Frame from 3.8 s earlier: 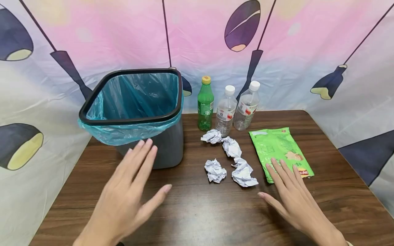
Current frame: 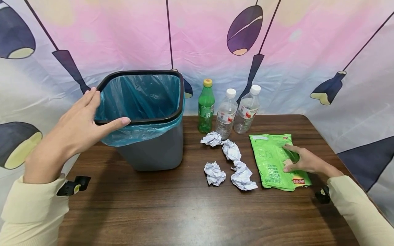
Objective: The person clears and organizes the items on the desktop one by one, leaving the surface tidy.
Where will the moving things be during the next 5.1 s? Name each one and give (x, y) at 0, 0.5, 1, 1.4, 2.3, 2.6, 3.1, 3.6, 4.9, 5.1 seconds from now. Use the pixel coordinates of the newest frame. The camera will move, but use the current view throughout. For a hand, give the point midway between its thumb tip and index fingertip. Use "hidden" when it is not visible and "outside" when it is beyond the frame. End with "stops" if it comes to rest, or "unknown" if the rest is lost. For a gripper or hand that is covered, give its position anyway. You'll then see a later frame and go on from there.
green chip bag: (278, 161) (278, 161) (277, 161) (277, 161) (277, 161) (277, 161) (278, 162) (282, 162) (305, 136) (310, 128)
right hand: (279, 159) (279, 160) (280, 160) (279, 160) (280, 159) (282, 159) (283, 158) (286, 157) (308, 134) (312, 128)

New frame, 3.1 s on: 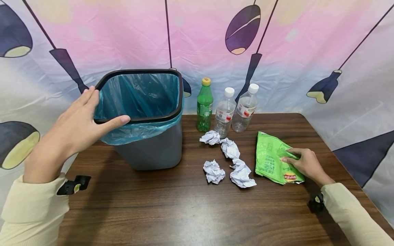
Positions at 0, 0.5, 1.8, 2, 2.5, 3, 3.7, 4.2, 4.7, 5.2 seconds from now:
green chip bag: (276, 159) (281, 157) (302, 130) (307, 122) (317, 99) (307, 71) (275, 46) (249, 38) (225, 38) (196, 42)
right hand: (281, 156) (284, 155) (305, 132) (309, 126) (315, 105) (302, 80) (271, 56) (246, 49) (223, 46) (200, 48)

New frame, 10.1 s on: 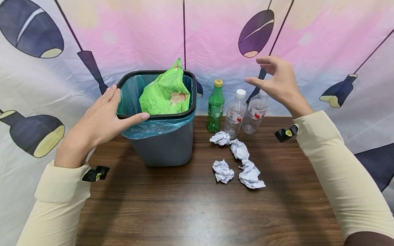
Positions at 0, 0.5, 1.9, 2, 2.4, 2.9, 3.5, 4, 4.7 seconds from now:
clear plastic bottle with white cap: (255, 113) (255, 113) (254, 112) (254, 112) (255, 112) (257, 110) (268, 99) (278, 85) (286, 68)
right hand: (247, 69) (259, 79) (258, 104) (257, 104) (258, 104) (260, 102) (270, 94) (280, 82) (287, 71)

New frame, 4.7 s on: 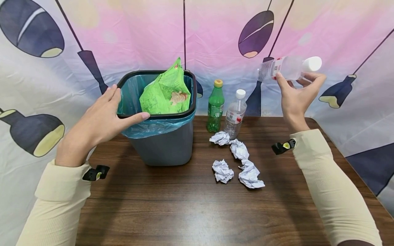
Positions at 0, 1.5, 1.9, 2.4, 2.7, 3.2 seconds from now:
clear plastic bottle with white cap: (286, 68) (252, 48) (233, 50) (213, 54) (202, 57) (188, 65)
right hand: (287, 71) (255, 55) (240, 59) (222, 62) (212, 64) (199, 68)

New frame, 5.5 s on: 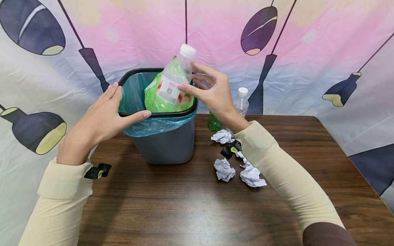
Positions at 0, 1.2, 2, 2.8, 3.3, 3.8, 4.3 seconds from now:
right hand: (180, 74) (214, 65) (235, 74) (242, 89) (241, 98) (238, 103) (237, 105)

